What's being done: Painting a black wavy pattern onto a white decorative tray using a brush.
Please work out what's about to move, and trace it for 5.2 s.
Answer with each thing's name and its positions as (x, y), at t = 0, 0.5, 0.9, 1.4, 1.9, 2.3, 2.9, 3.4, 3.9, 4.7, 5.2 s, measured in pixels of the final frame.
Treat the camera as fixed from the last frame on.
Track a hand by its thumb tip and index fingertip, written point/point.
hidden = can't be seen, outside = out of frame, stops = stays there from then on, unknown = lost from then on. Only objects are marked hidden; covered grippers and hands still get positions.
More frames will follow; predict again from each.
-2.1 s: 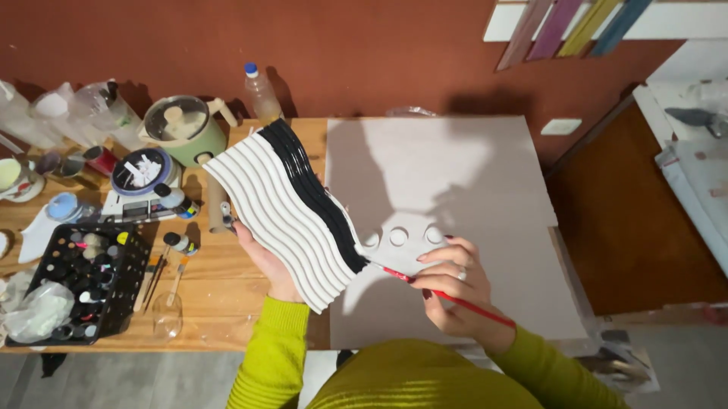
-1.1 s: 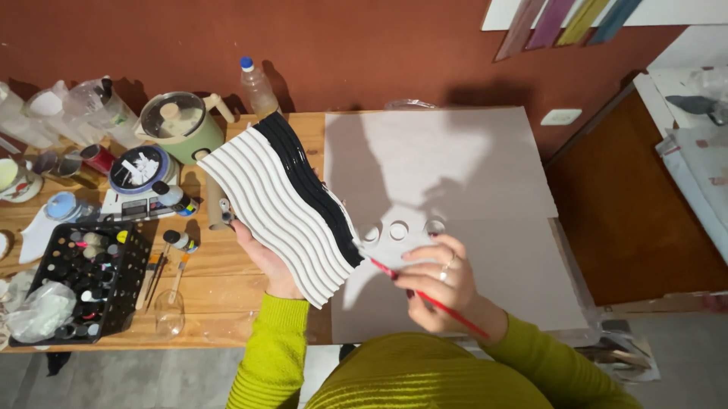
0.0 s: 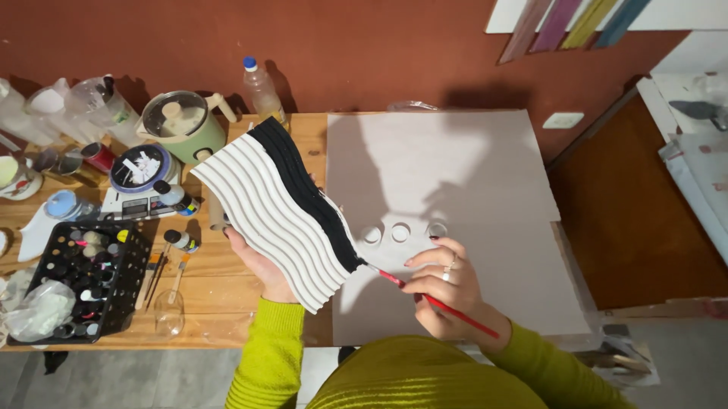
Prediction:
white wavy ridged tray with black stripe: (278, 211) (173, 258) (176, 270) (236, 251) (246, 246) (249, 245) (290, 259) (290, 254) (266, 239) (260, 238) (269, 240)
red-handled paintbrush: (429, 299) (326, 280) (322, 273) (375, 293) (372, 287) (378, 288) (466, 256) (434, 247) (395, 300) (401, 318) (401, 300)
left hand: (225, 229)/(258, 187) (127, 302)/(152, 245) (121, 313)/(143, 258) (163, 279)/(224, 203) (173, 267)/(247, 197) (181, 264)/(250, 197) (241, 243)/(284, 212) (260, 254)/(284, 229) (264, 272)/(274, 264) (262, 271)/(267, 256) (272, 277)/(278, 264)
right hand: (430, 298)/(411, 291) (318, 286)/(317, 288) (317, 281)/(317, 281) (375, 285)/(355, 283) (368, 278)/(352, 274) (374, 280)/(356, 276) (468, 255)/(456, 246) (431, 250)/(419, 241) (400, 294)/(375, 288) (403, 315)/(378, 304) (403, 298)/(380, 286)

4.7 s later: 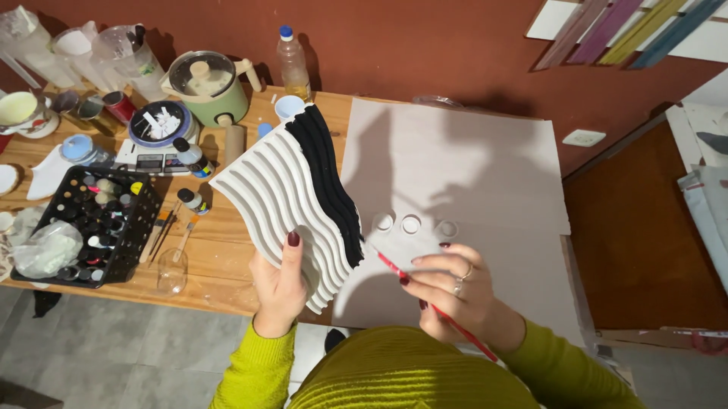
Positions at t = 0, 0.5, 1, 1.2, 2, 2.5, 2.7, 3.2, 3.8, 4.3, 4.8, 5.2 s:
white wavy ridged tray with black stripe: (293, 204) (303, 207) (301, 203) (299, 202) (296, 201) (292, 197) (289, 197) (286, 194) (286, 194) (283, 194) (276, 189) (273, 192)
red-handled paintbrush: (430, 301) (434, 282) (434, 291) (431, 301) (452, 291) (444, 290) (443, 287) (447, 298) (440, 288) (442, 295) (445, 305) (447, 314)
left hand: (292, 238)/(297, 224) (303, 245)/(308, 233) (303, 242)/(306, 228) (301, 241)/(307, 231) (281, 225)/(288, 201) (279, 223)/(290, 206) (277, 223)/(290, 233) (275, 219)/(287, 220) (275, 222)/(281, 201) (272, 220)/(277, 196) (265, 216)/(269, 190) (264, 215)/(268, 188)
right hand: (431, 298)/(410, 284) (435, 281)/(415, 266) (436, 285)/(415, 273) (433, 296)/(413, 286) (453, 288)/(437, 279) (448, 287)/(430, 278) (449, 290)/(430, 279) (450, 295)/(429, 285) (444, 289)/(427, 278) (446, 298)/(429, 287) (447, 305)/(429, 294) (450, 312)/(430, 301)

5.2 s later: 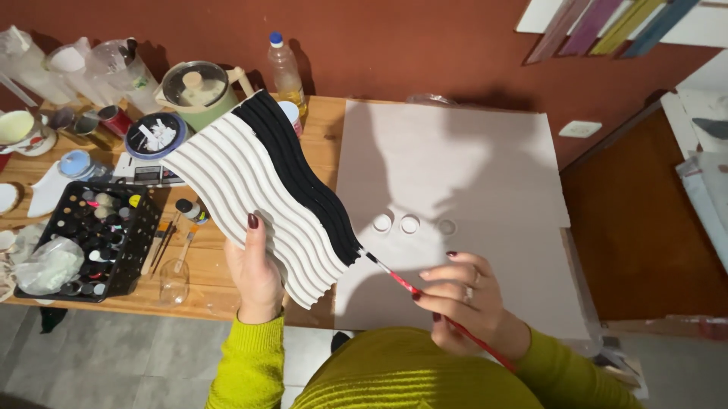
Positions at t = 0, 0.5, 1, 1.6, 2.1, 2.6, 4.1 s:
red-handled paintbrush: (439, 310) (430, 306) (436, 302) (429, 303) (424, 300) (426, 298) (441, 242)
left hand: (252, 219)/(256, 192) (246, 216)/(247, 191) (244, 214)/(245, 190) (247, 212)/(248, 187) (242, 209)/(251, 193) (240, 209)/(246, 186) (250, 210)/(257, 187)
right hand: (442, 309)/(422, 299) (433, 302)/(411, 293) (445, 304)/(424, 297) (435, 305)/(414, 294) (428, 303)/(408, 293) (431, 299)/(411, 289) (424, 242)/(419, 240)

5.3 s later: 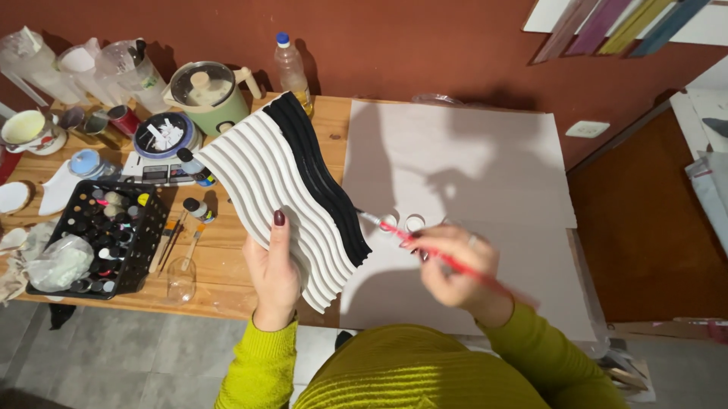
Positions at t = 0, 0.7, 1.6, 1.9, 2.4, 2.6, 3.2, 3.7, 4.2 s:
white wavy ridged tray with black stripe: (286, 198) (280, 192) (285, 191) (283, 192) (294, 194) (304, 200) (325, 213) stops
red-handled paintbrush: (446, 258) (418, 301) (432, 276) (427, 297) (434, 303) (441, 288) (461, 250) (479, 201) (466, 229)
left hand: (279, 220)/(286, 202) (281, 216)/(286, 198) (281, 219)/(288, 207) (280, 218)/(287, 205) (289, 220)/(297, 208) (299, 226)/(305, 212) (314, 238)/(321, 224) stops
right hand: (429, 248)/(423, 241) (410, 287)/(397, 276) (422, 266)/(409, 255) (415, 285)/(402, 273) (423, 290)/(411, 281) (424, 278)/(410, 268) (439, 232)/(424, 225) (452, 179)/(444, 171) (451, 202)/(438, 194)

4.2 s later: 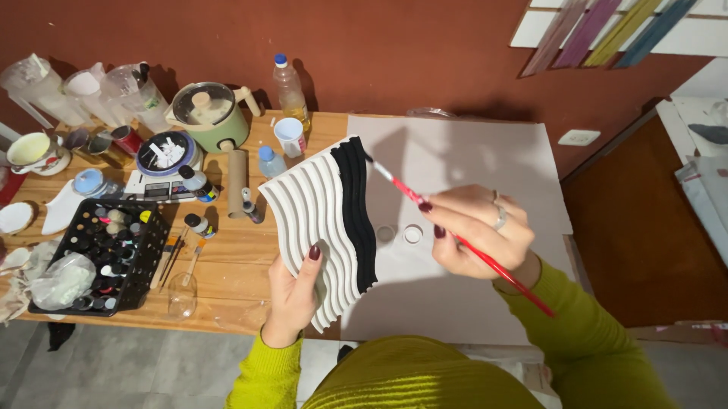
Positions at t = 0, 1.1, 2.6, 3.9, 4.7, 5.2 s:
white wavy ridged tray with black stripe: (325, 229) (325, 228) (336, 229) (332, 228) (325, 220) (311, 216)
red-handled paintbrush: (457, 236) (450, 253) (465, 253) (470, 238) (445, 300) (428, 317)
left hand: (315, 254)/(323, 240) (317, 251)/(325, 241) (328, 256)/(334, 252) (326, 252)/(333, 249) (316, 245)/(325, 240) (307, 240)/(315, 228)
right hand: (442, 211)/(430, 203) (428, 232)/(418, 221) (443, 229)/(433, 218) (445, 225)/(432, 214) (429, 290)/(413, 281) (417, 303)/(403, 295)

